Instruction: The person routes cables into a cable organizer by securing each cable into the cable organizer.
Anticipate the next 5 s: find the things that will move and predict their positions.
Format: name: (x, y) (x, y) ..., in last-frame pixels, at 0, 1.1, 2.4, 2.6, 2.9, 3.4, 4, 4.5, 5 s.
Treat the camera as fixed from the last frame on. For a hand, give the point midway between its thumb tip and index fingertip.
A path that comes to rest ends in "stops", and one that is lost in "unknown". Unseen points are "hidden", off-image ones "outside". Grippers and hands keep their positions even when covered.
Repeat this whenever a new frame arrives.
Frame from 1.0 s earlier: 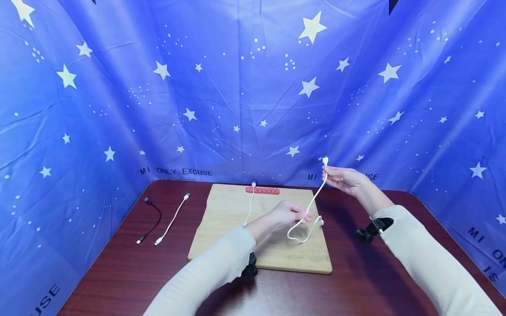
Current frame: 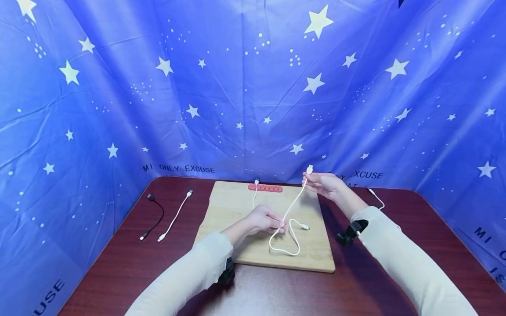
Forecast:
long white USB cable: (271, 239) (266, 245) (260, 247) (258, 246) (255, 246) (254, 246) (253, 247) (250, 244) (257, 240)
left hand: (289, 226) (280, 228) (273, 231) (269, 229) (266, 229) (264, 228) (261, 231) (257, 226) (261, 223)
right hand: (309, 176) (293, 176) (288, 178) (285, 177) (279, 178) (274, 176) (272, 178) (270, 177) (266, 178)

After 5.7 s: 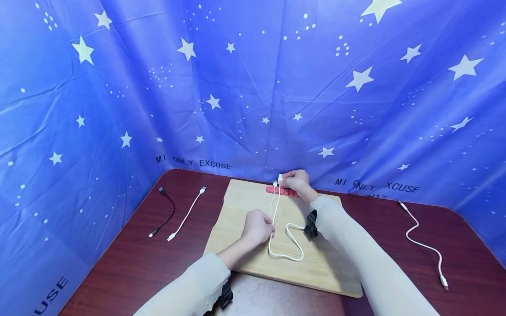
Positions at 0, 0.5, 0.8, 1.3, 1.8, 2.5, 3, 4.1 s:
long white USB cable: (270, 248) (272, 246) (274, 253) (270, 252) (266, 259) (287, 277) (300, 301) (304, 303)
right hand: (285, 182) (284, 182) (284, 184) (284, 183) (283, 185) (292, 185) (310, 195) (373, 212)

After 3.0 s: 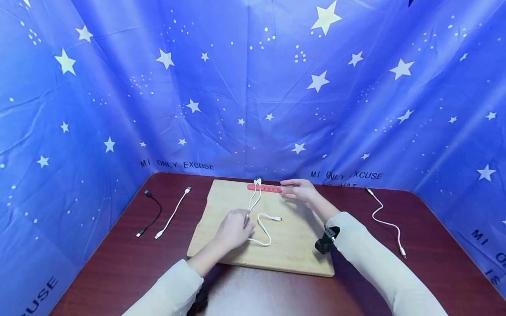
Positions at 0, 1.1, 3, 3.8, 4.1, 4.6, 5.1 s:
long white USB cable: (251, 240) (244, 227) stops
medium white USB cable: (378, 220) (378, 220) (369, 225) (363, 212) (351, 211) (342, 213) (339, 213)
left hand: (255, 220) (270, 218) (312, 225) (319, 218) (318, 215) (321, 202) (321, 206)
right hand: (287, 187) (341, 198) (365, 204) (333, 192) (328, 188) (322, 188) (317, 191)

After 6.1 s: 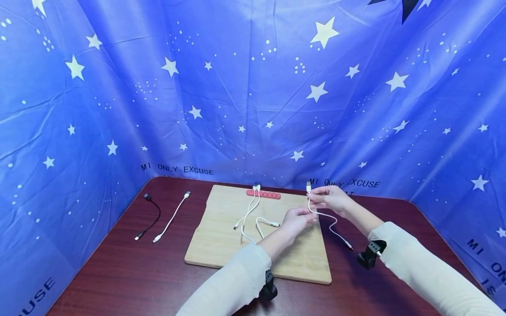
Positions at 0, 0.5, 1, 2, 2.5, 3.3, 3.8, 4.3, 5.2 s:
medium white USB cable: (334, 219) (324, 223) (314, 227) (306, 235) (300, 234) (299, 227) (298, 225) (297, 223) (292, 219)
left hand: (321, 216) (318, 216) (316, 219) (313, 225) (309, 225) (306, 231) (305, 231) (303, 231) (297, 229)
right hand: (311, 199) (310, 199) (310, 199) (313, 195) (310, 193) (315, 185) (312, 181) (310, 180) (306, 177)

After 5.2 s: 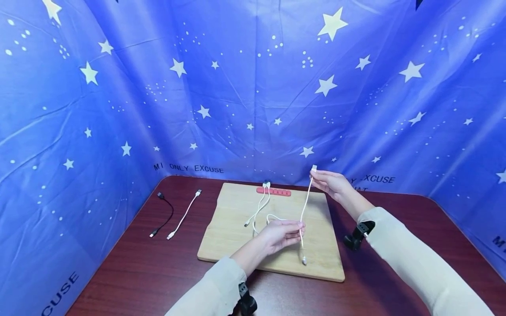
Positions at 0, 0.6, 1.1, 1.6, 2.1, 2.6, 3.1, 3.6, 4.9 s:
medium white USB cable: (302, 217) (294, 216) (300, 212) (292, 209) (289, 206) (287, 208) (279, 214) (278, 219) (271, 220)
left hand: (308, 226) (299, 236) (299, 250) (298, 245) (289, 236) (287, 243) (283, 249) (285, 256) (279, 255)
right hand: (316, 174) (309, 170) (317, 168) (317, 166) (319, 166) (309, 168) (293, 171) (288, 176) (280, 181)

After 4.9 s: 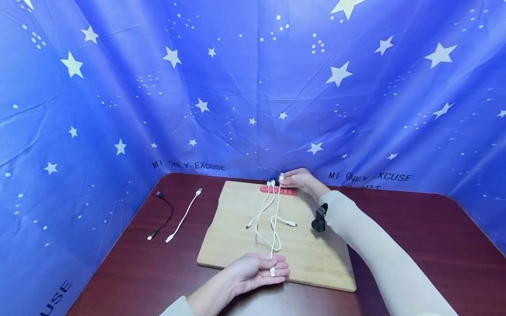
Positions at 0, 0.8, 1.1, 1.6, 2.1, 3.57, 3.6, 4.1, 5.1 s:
left hand: (284, 263) (280, 257) (283, 256) (281, 257) (280, 265) (273, 279) (272, 279) (247, 257) (203, 209)
right hand: (286, 180) (282, 183) (281, 181) (281, 181) (280, 183) (290, 177) (290, 178) (294, 187) (279, 202)

